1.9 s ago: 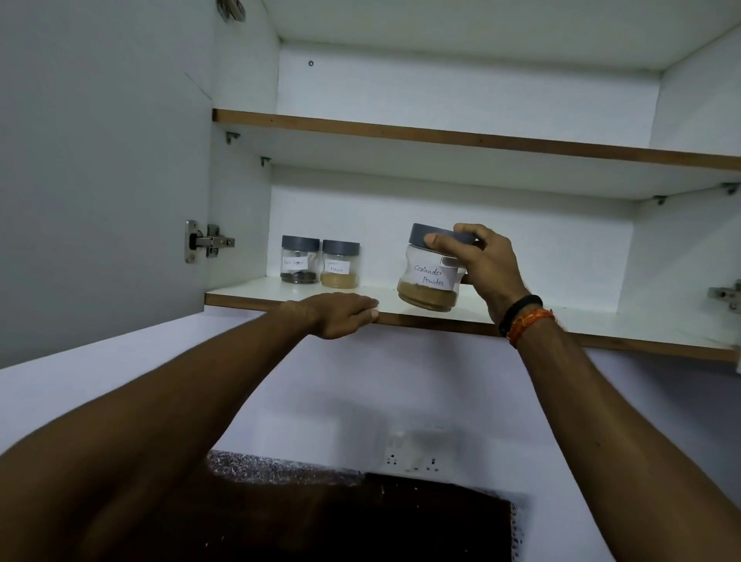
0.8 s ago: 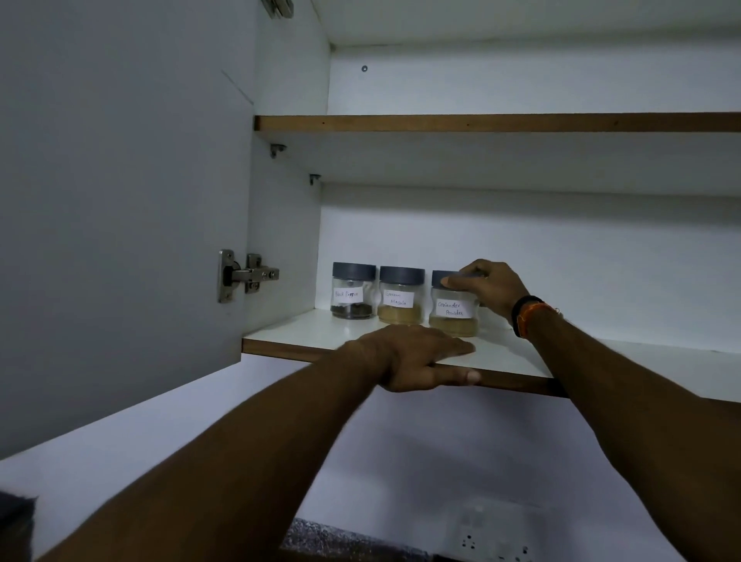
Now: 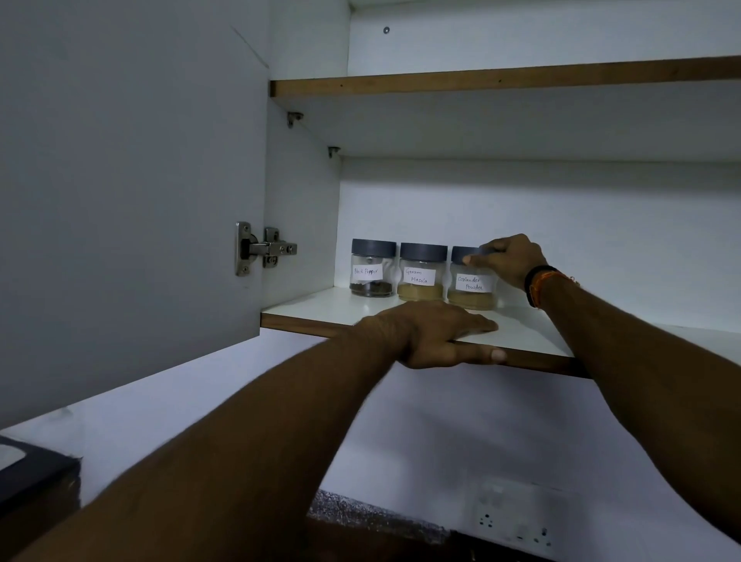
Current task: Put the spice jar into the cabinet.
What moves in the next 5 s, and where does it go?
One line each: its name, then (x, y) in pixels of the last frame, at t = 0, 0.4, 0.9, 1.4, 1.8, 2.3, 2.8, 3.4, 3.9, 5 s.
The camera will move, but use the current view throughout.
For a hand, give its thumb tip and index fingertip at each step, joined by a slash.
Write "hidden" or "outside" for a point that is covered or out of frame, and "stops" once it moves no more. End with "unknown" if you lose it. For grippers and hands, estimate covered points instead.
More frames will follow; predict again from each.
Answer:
left hand: (494, 350)/(490, 322) (493, 350)/(488, 323) (498, 352)/(490, 322) (490, 400)/(509, 337) outside/(540, 545) outside outside outside outside outside
right hand: (464, 258)/(478, 254) (472, 250)/(499, 237) (515, 281)/(516, 286) (580, 378)/(562, 367) outside outside outside outside outside outside

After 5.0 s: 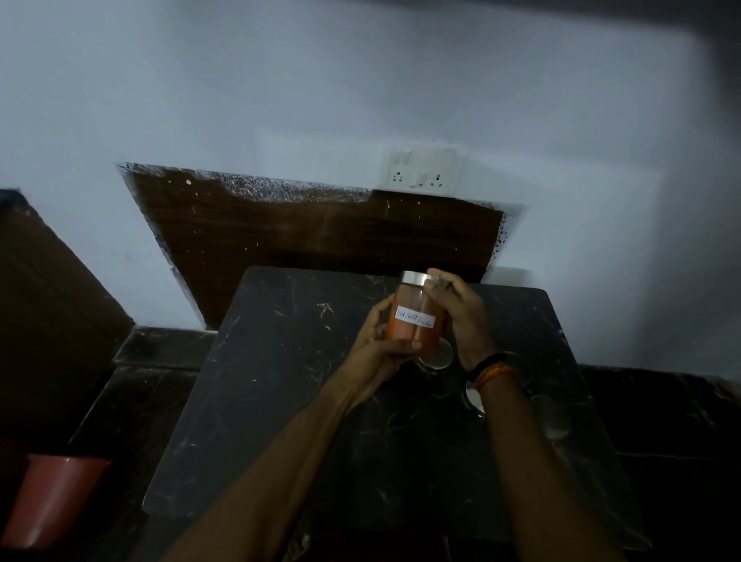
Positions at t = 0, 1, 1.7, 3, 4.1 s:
red chilli powder jar with steel lid: (417, 314) outside outside outside outside
left hand: (419, 347)/(404, 296) (509, 43)/outside outside outside outside
right hand: (429, 284)/(429, 272) outside outside outside outside

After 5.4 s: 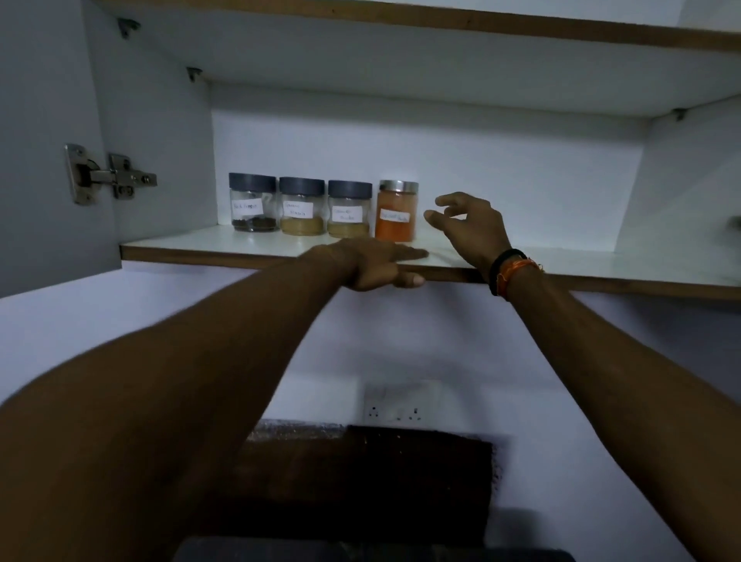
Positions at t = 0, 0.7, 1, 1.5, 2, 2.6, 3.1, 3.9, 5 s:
left hand: (421, 276)/(423, 248) (425, 384)/(434, 319) outside/(393, 507) outside outside outside outside outside outside/(415, 541)
right hand: (429, 212)/(437, 202) (467, 443)/(464, 428) outside outside outside outside outside outside (460, 529)/(462, 482)

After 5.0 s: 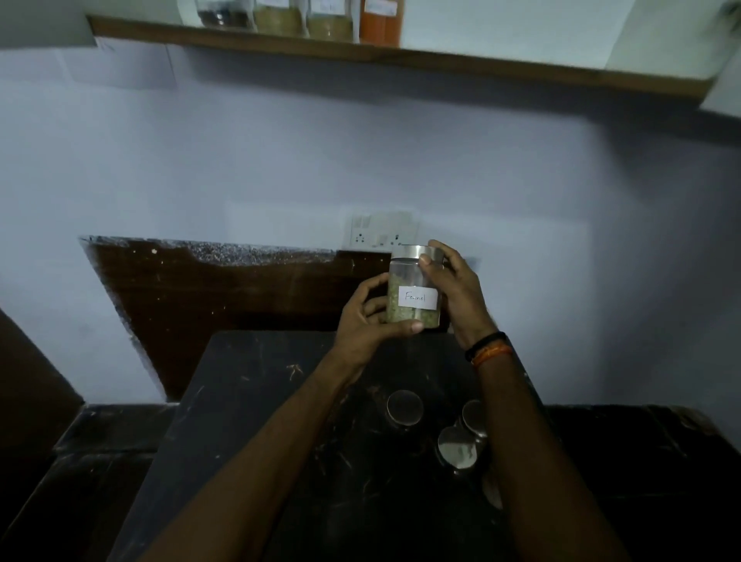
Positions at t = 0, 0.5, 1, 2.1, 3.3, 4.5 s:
green fennel jar with steel lid: (415, 286) (466, 135) (503, 14) outside (438, 6) (434, 3)
left hand: (417, 331)/(391, 281) (465, 192)/(436, 132) (497, 87)/(464, 19) (447, 64)/(448, 44) stops
right hand: (423, 259)/(429, 243) (481, 102)/(483, 86) outside outside outside outside

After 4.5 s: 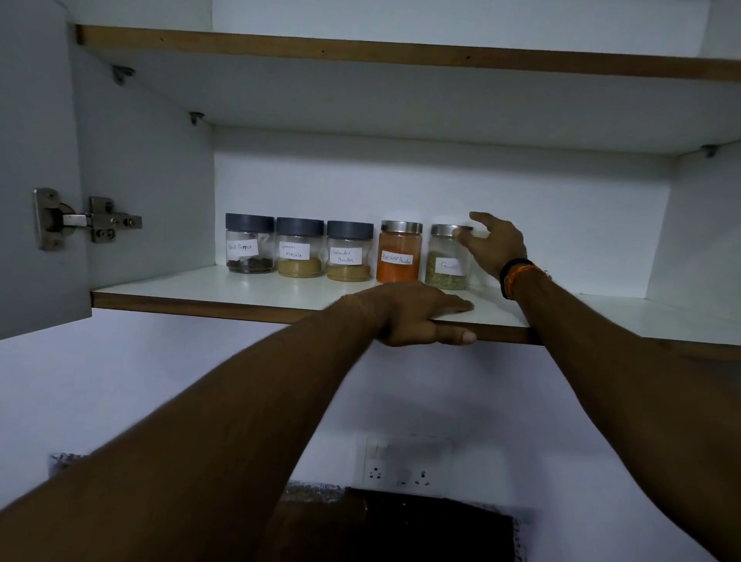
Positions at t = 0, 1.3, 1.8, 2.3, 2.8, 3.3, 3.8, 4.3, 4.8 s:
left hand: (468, 329)/(468, 301) outside/(486, 520) outside outside outside outside outside outside outside
right hand: (457, 230)/(472, 216) outside outside outside outside outside outside outside outside

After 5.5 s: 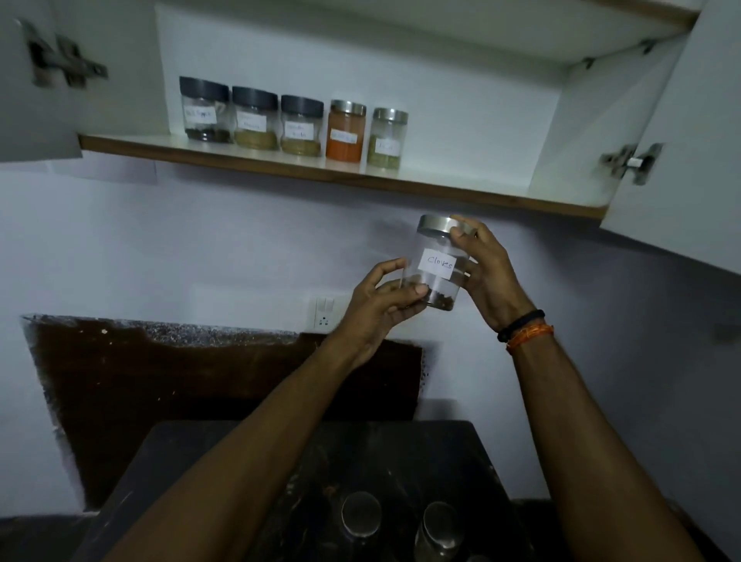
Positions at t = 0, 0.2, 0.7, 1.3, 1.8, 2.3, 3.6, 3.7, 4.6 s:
cloves jar with steel lid: (438, 262) (449, 224) (472, 173) (490, 134) (465, 135) (438, 148) (425, 145) stops
left hand: (423, 291)/(412, 264) (433, 254)/(422, 228) (454, 204)/(441, 178) (428, 199)/(426, 166) (428, 195)/(427, 174) (427, 196)/(428, 174) (425, 195)/(426, 173) (426, 194)/(426, 174) (410, 279)/(430, 239)
right hand: (455, 233)/(449, 222) (468, 189)/(462, 179) (478, 136)/(477, 138) (490, 103)/(501, 88) (459, 111)/(471, 99) (432, 131)/(443, 121) (432, 118)/(444, 112) (436, 121)/(444, 118) (462, 262)/(458, 255)

